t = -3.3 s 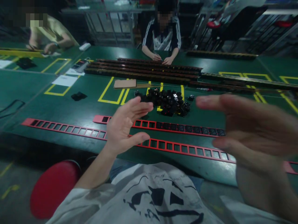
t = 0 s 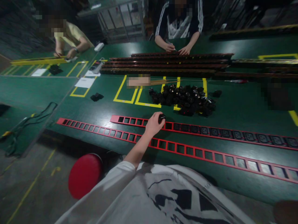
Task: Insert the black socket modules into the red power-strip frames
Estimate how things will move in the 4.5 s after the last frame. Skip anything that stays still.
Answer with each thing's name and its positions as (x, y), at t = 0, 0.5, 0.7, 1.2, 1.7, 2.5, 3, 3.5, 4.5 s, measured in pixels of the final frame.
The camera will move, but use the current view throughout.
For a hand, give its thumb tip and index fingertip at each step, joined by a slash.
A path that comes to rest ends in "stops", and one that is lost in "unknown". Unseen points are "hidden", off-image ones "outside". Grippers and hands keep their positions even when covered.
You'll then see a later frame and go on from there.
black square socket module: (161, 118) (161, 118) (161, 118) (163, 123) (164, 125) (168, 124) (168, 126) stops
left hand: (163, 119)/(163, 114) (163, 119)/(163, 114) (162, 119)/(163, 113) (163, 126)/(166, 116) (166, 128)/(167, 115) (166, 127)/(172, 120) (167, 130)/(171, 123) stops

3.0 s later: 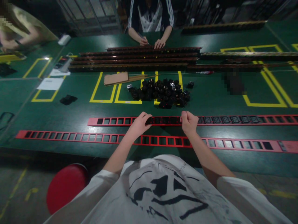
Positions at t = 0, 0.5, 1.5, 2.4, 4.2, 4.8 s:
black square socket module: (149, 121) (150, 121) (151, 120) (153, 120) (142, 121) (142, 121)
left hand: (149, 124)/(153, 117) (151, 124)/(154, 118) (152, 124)/(152, 118) (152, 124)/(151, 121) (139, 129)/(129, 104) (144, 125)/(147, 116)

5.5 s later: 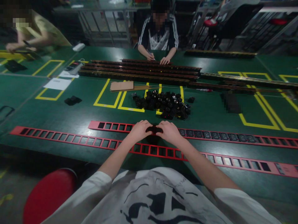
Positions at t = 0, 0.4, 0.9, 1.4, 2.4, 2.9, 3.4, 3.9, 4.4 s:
black square socket module: hidden hidden (141, 106) (140, 121) (140, 123) stops
left hand: (151, 131)/(152, 126) (150, 124)/(150, 121) (141, 110)/(142, 106) (142, 123)/(143, 117) (142, 126)/(141, 115) (137, 125)/(139, 119) (140, 123)/(138, 120) (142, 124)/(138, 116) (142, 124)/(139, 116)
right hand: (157, 133)/(156, 128) (155, 133)/(157, 128) (154, 134)/(154, 126) (151, 132)/(151, 126) (150, 132)/(153, 129) (151, 131)/(151, 132) (151, 130)/(151, 130) (151, 130)/(150, 125) (144, 140)/(150, 139)

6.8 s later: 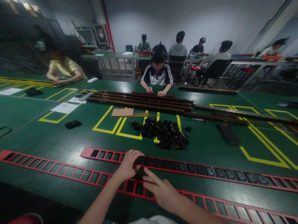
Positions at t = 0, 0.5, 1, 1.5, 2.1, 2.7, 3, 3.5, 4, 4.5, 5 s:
left hand: (136, 165)/(144, 156) (138, 165)/(144, 156) (140, 165)/(143, 156) (139, 163)/(143, 156) (140, 163)/(142, 158) (139, 163)/(142, 156) (140, 163)/(142, 156) (140, 164)/(142, 156) (143, 161)/(142, 156) (159, 151)/(154, 155) (158, 150)/(155, 151)
right hand: (159, 190)/(143, 184) (158, 182)/(152, 188) (159, 192)/(158, 197) (158, 191)/(158, 197) (157, 191)/(156, 196) (158, 192)/(158, 195) (192, 175)/(196, 180) (200, 158)/(205, 167) (197, 162)/(196, 166) (164, 152)/(166, 156) (164, 153)/(166, 156)

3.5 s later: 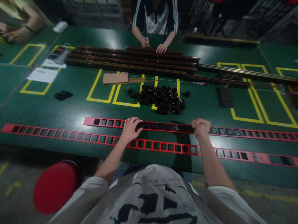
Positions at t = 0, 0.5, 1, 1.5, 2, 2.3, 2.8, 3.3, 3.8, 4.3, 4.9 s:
black square socket module: hidden hidden hidden hidden hidden (150, 110) (130, 122) stops
left hand: (141, 128)/(142, 122) (143, 126)/(142, 122) (157, 118)/(153, 120) (157, 116)/(154, 117) (162, 115)/(160, 110) (150, 112)/(151, 108) (132, 125)/(133, 119) (131, 127)/(134, 120) stops
right hand: (194, 122)/(197, 128) (190, 124)/(189, 127) (162, 118)/(164, 121) stops

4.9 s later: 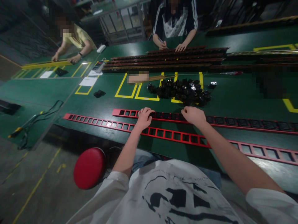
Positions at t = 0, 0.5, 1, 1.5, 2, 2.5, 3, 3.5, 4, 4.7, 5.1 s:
long red power-strip frame partly filled with sockets: (218, 121) (218, 121) (223, 122) (216, 123) (244, 129) (261, 131) (254, 130) stops
left hand: (150, 117)/(155, 112) (153, 117)/(156, 113) (146, 120)/(146, 110) (143, 119)/(142, 112) (161, 123)/(159, 115) (168, 125)/(166, 116) (170, 124)/(170, 116) stops
right hand: (183, 110)/(184, 114) (183, 110)/(185, 114) (180, 118)/(185, 116) (188, 127)/(189, 118) (212, 132)/(213, 121) (214, 130)/(215, 121) (179, 123)/(179, 118) (184, 125)/(183, 118) (187, 124)/(186, 118) (188, 117)/(188, 114) (188, 108)/(184, 102)

